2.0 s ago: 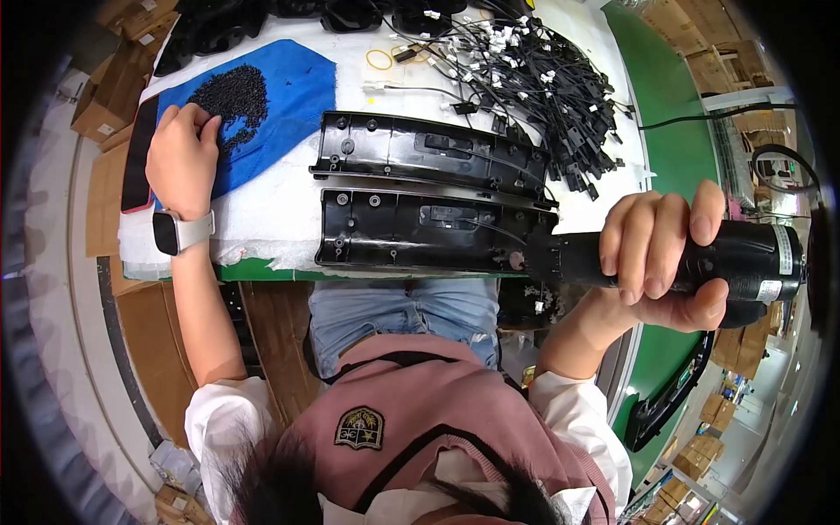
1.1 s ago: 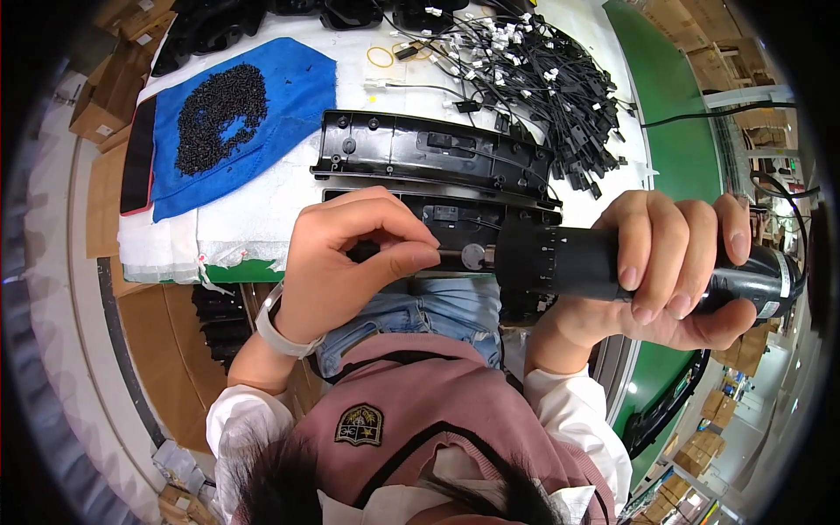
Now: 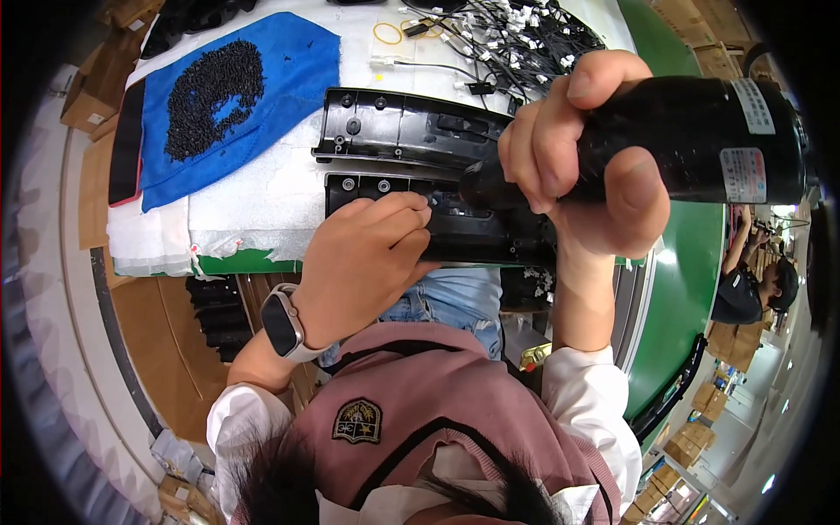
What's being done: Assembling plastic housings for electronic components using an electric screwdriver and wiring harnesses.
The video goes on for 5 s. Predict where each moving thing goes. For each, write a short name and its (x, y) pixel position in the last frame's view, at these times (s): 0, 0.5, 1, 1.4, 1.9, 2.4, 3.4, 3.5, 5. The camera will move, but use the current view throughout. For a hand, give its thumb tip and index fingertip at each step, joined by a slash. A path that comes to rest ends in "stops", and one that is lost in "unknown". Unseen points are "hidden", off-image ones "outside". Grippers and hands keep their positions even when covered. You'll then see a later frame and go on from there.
black electric screwdriver: (637, 147) (626, 135) (613, 115) (673, 167) (706, 225) (634, 165) hidden hidden (668, 188)
curved black plastic housing: (444, 223) (440, 223) (440, 222) (442, 235) (493, 143) (464, 226) (264, 318) (267, 317) hidden
curved black plastic housing: (427, 133) (427, 133) (427, 133) (427, 133) (541, 181) (504, 201) (257, 336) (260, 336) hidden
left hand: (424, 272)/(423, 237) (426, 270)/(414, 248) (425, 270)/(417, 249) (414, 287)/(412, 282) (426, 167)/(420, 146) (396, 211)/(408, 162) (272, 304)/(274, 315) (276, 301)/(276, 315) outside
right hand: (666, 208)/(579, 85) (638, 175)/(563, 77) (533, 164)/(519, 100) (676, 177)/(623, 78) (731, 212)/(720, 171) (638, 151)/(668, 146) (219, 233)/(202, 220) (220, 237)/(203, 221) (612, 488)/(630, 499)

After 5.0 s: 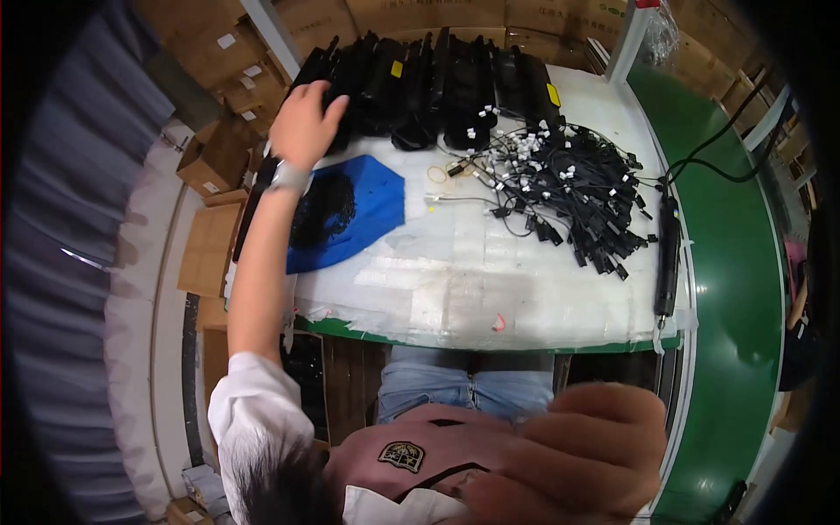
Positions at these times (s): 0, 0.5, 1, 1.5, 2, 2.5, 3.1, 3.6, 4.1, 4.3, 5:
black electric screwdriver: (667, 256) (667, 256) (667, 256) (667, 256) (667, 256) (667, 256) (664, 249) (684, 183) (564, 128) (547, 134) (539, 144)
curved black plastic housing: (315, 85) (321, 86) (471, 237) (462, 263) (475, 257) stops
curved black plastic housing: hidden (302, 98) (474, 263) (483, 297) (483, 320) (477, 311) stops
left hand: (329, 110)/(313, 96) (328, 101)/(314, 86) (393, 288)/(404, 257) (426, 300)/(427, 274) (435, 285)/(437, 271) (356, 221)/(357, 214) (304, 210)/(301, 209) (417, 177)/(423, 181) (465, 201)/(475, 197) (461, 206)/(471, 202) (463, 218)/(470, 202)
right hand: (501, 467)/(501, 468) (630, 453)/(646, 439) (536, 331)/(536, 310) (527, 322)/(529, 304) (517, 353)/(521, 343) (532, 336)/(541, 314) (653, 232)/(673, 227) (749, 155)/(695, 90) (654, 76)/(595, 45) (637, 77)/(580, 51) (611, 67)/(558, 50)

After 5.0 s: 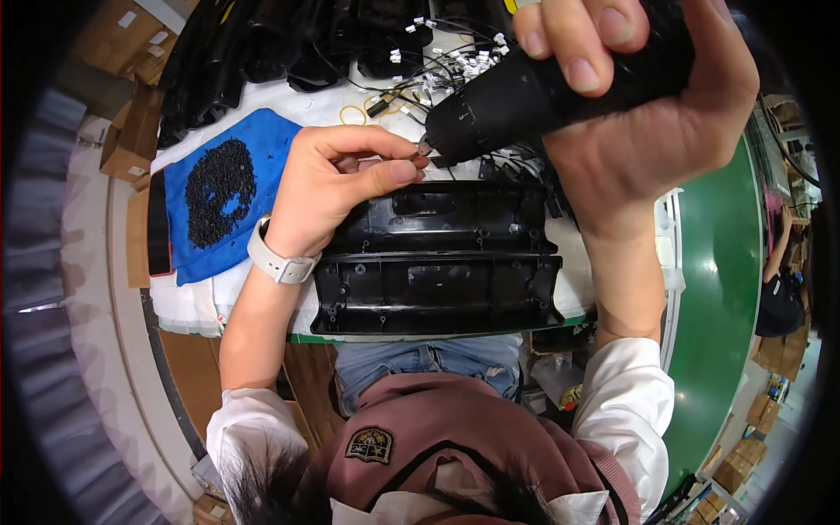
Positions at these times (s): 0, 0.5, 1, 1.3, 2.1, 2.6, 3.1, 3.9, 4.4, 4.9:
black electric screwdriver: (558, 81) (697, 93) (745, 130) (745, 141) (609, 103) (537, 96) (502, 92) (450, 89) (424, 73) (555, 71)
curved black plastic housing: (433, 218) (433, 218) (433, 218) (433, 218) (433, 218) (433, 218) (429, 215) (433, 214) (424, 214) (415, 227)
black wire harness with white connector: hidden (459, 134) (384, 78) (320, 87) (443, 214) (433, 199) (432, 200) (437, 199) (426, 197) (424, 197)
left hand: (410, 175)/(420, 150) (449, 164)/(433, 153) (357, 85)/(361, 60) (289, 94)/(283, 75) (411, 204)/(406, 197) (420, 200)/(408, 189) (428, 203)/(413, 197) (425, 203)/(418, 199) (420, 202)/(415, 196) (227, 187)/(214, 184)

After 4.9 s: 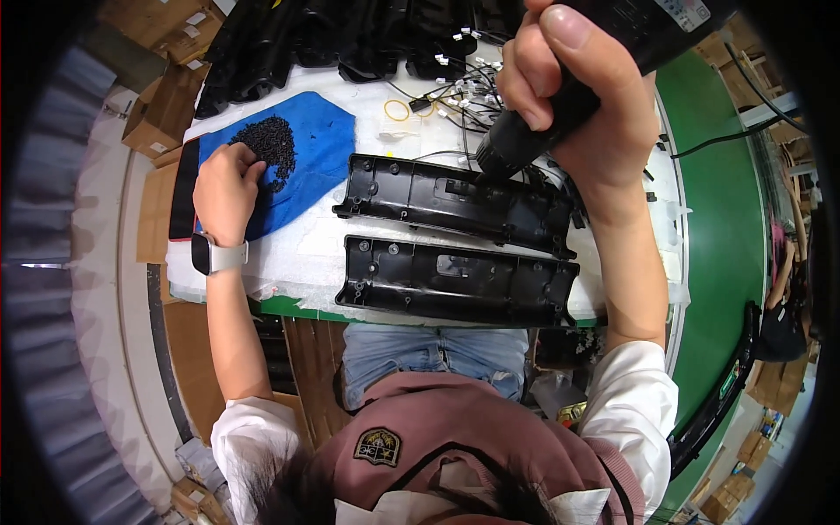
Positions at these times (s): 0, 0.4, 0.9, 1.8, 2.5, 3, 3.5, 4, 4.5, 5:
black electric screwdriver: (597, 76) (599, 74) (643, 154) (606, 141) (541, 62) (539, 63) (507, 64) (543, 57) (579, 115) (621, 107)
small black screw: hidden hidden (444, 180) (436, 207) hidden hidden hidden hidden hidden hidden
small black screw: hidden hidden hidden hidden hidden hidden hidden hidden (440, 183) (467, 169)
left hand: (262, 162)/(249, 158) (259, 148)/(257, 146) (430, 198)/(430, 176) (434, 206)/(438, 203) (421, 179)/(409, 189) (426, 191)/(413, 192) (418, 193)/(419, 187) (423, 191)/(420, 186) (436, 195)/(433, 186) (438, 149)/(435, 134)

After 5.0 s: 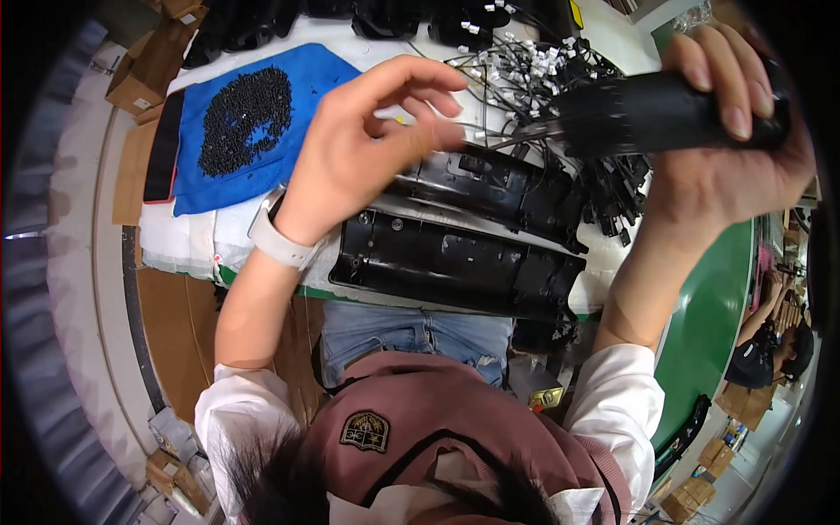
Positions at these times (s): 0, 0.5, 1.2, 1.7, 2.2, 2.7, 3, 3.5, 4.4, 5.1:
black electric screwdriver: (663, 113) (728, 150) (738, 255) (700, 282) (650, 180) (651, 180) (630, 170) (667, 184) (683, 214) (658, 231)
black wire harness with white connector: hidden (458, 53) (425, 50) (492, 243) (467, 248) stops
left hand: (456, 119)/(454, 102) (429, 67)/(424, 54) (417, 83)/(411, 75) (455, 246)/(444, 241) (449, 256)/(447, 244) (451, 250)/(448, 243) (449, 247)/(447, 240) (439, 225)/(434, 218) (269, 128)/(268, 122) (438, 247)/(442, 233)

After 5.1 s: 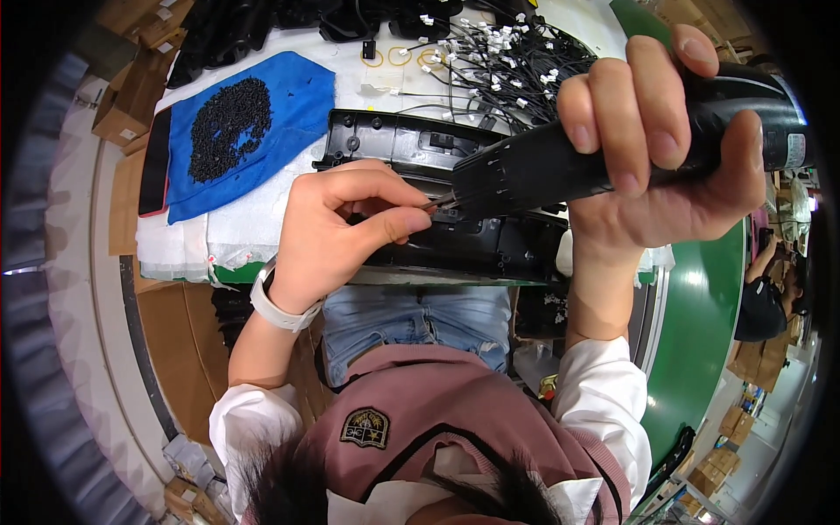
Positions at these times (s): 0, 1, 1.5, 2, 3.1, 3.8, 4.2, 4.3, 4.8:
black electric screwdriver: (617, 147) (574, 98) (559, 96) (628, 107) (634, 149) hidden hidden hidden hidden
curved black plastic housing: (433, 146) (429, 150) (415, 148) (438, 151) (254, 116) (238, 385) (287, 363) (295, 366) (320, 337)
curved black plastic housing: (446, 241) (435, 237) (436, 234) (445, 235) (183, 114) (225, 387) (285, 372) (293, 375) (318, 349)
left hand: (420, 217)/(423, 203) (386, 194)/(394, 168) (384, 194)/(390, 173) (394, 190)/(400, 173) (192, 191)/(192, 166) (246, 397)/(247, 392) (301, 378)/(307, 381) (309, 380)/(314, 383) (339, 354)/(338, 355)
right hand: (760, 161)/(700, 55) (517, 139)/(476, 76) (423, 171)/(444, 120) (571, 175)/(534, 85) (626, 161)/(657, 140) (242, 263)/(214, 263) (251, 235)/(225, 237) stops

